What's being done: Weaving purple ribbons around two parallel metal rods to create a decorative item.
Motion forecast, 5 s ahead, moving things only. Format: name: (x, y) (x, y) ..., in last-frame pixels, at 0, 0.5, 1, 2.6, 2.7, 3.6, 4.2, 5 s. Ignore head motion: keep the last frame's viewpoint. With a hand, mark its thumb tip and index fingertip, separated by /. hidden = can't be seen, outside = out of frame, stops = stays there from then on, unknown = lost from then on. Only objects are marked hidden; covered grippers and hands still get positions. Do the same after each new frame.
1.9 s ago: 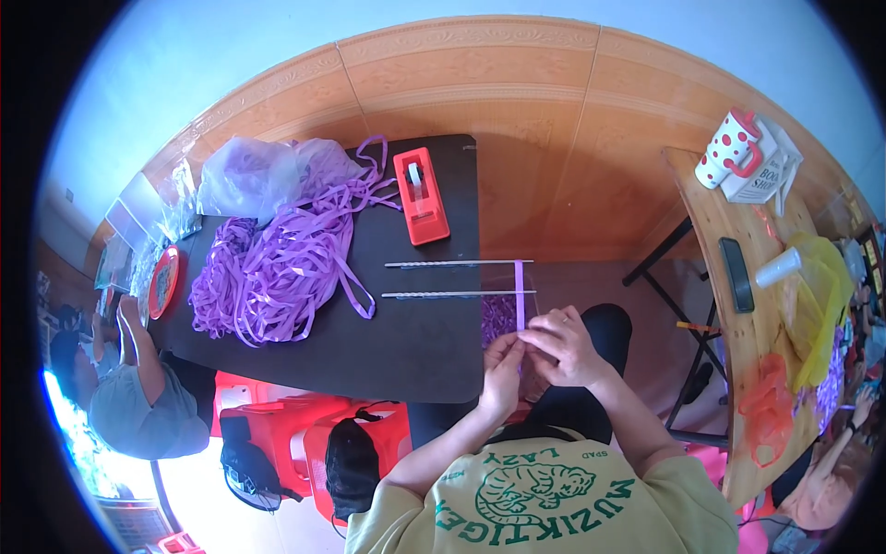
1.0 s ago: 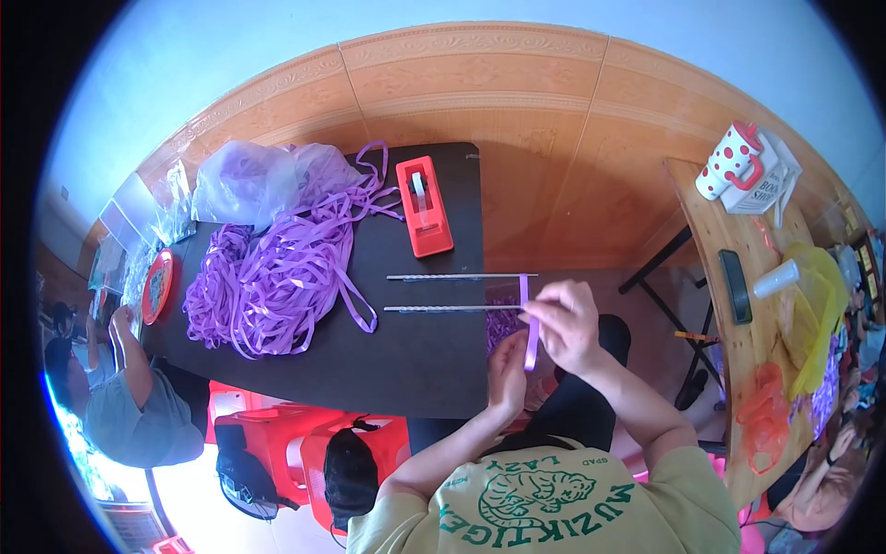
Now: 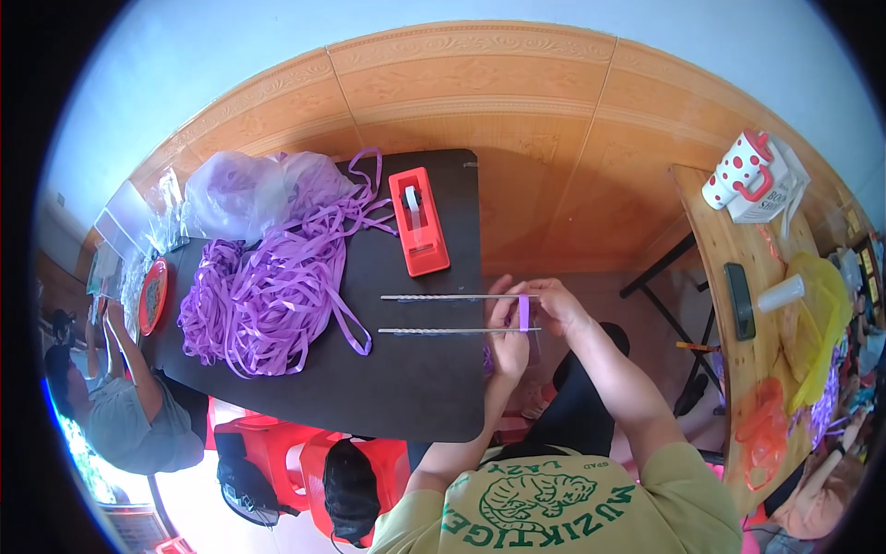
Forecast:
left hand: (521, 302)/(523, 285) (524, 326)/(524, 313) (528, 342)/(526, 324) (523, 336)/(539, 331) stops
right hand: (519, 290)/(516, 295) (541, 328)/(535, 331) (560, 346)/(558, 348) (429, 244)/(428, 246) (431, 244)/(430, 247) (435, 244)/(437, 250) stops

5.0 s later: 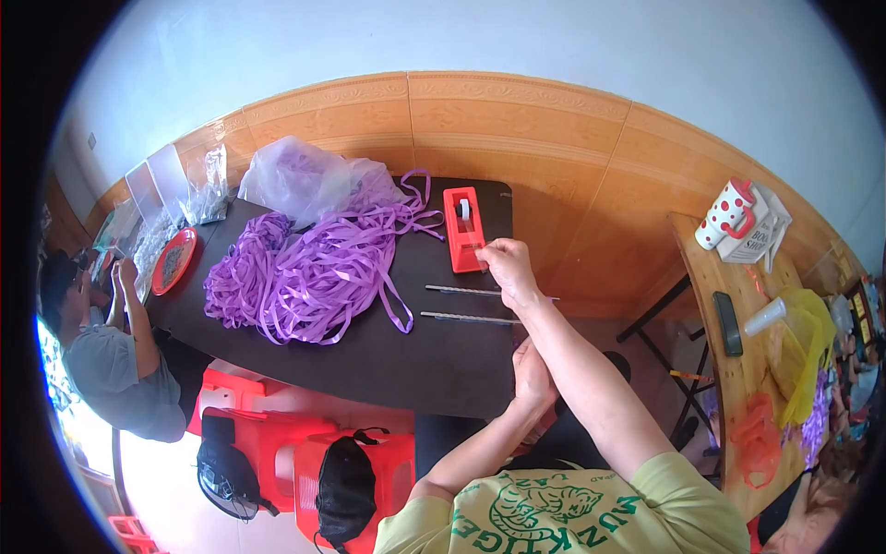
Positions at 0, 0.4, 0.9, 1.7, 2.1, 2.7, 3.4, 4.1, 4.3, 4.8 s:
purple ribbon strip: (550, 302) (550, 301) (549, 302) (549, 304) (547, 316) (546, 320) stops
left hand: (542, 332)/(555, 329) (543, 333)/(555, 331) (543, 333)/(555, 327) (544, 337)/(555, 327) (542, 332)/(552, 328) (520, 324)/(545, 330) (544, 328)/(537, 336) (543, 333)/(536, 314) (541, 332)/(538, 314) (532, 315)/(538, 312)
right hand: (479, 252)/(481, 258) (478, 250)/(483, 261) (482, 256)/(483, 265) (481, 255)/(485, 265) (505, 254)/(505, 255) (546, 307)/(549, 315) stops

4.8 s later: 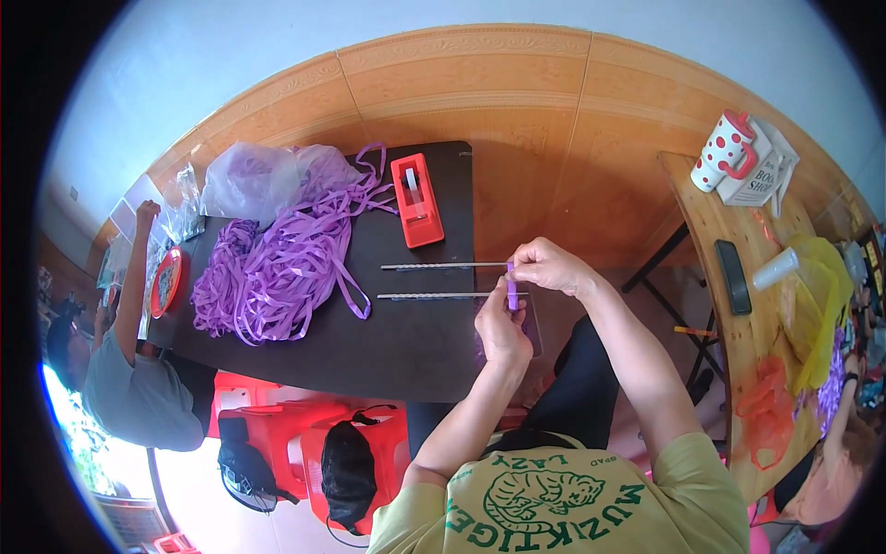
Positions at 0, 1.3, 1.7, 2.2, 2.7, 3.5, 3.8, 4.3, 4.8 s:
left hand: (499, 284)/(507, 280) (500, 278)/(506, 281) (499, 281)/(505, 280) (497, 279)/(506, 282) (506, 291)/(510, 290) (513, 286)/(513, 284) stops
right hand: (513, 277)/(522, 283) (524, 282)/(521, 281) (525, 280)/(521, 283) (519, 285)/(518, 286) (500, 282)/(493, 276) (510, 252)/(505, 253) (512, 280)/(505, 279) (509, 279)/(507, 279) (524, 279)/(523, 278)

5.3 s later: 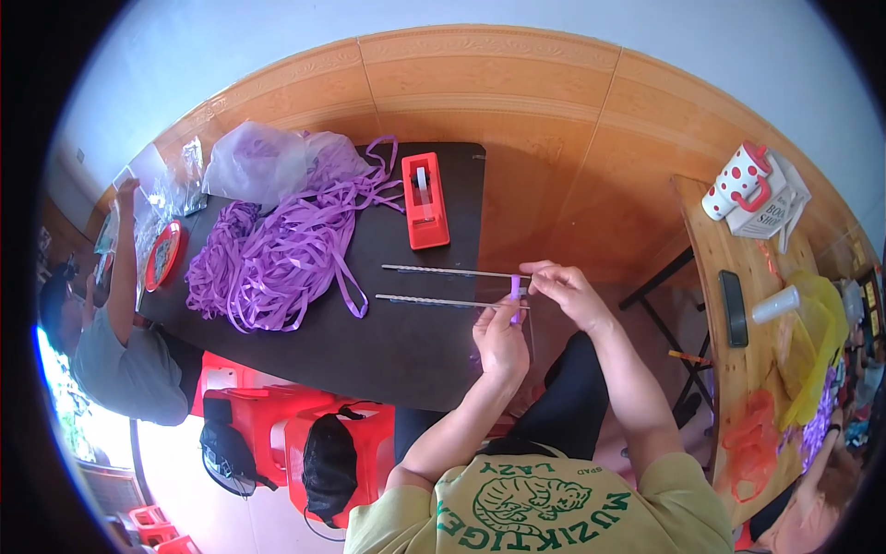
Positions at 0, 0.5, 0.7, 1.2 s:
right hand: (535, 281)/(533, 293) (527, 291)/(524, 297) (514, 293)/(507, 296) (535, 276)/(533, 261)

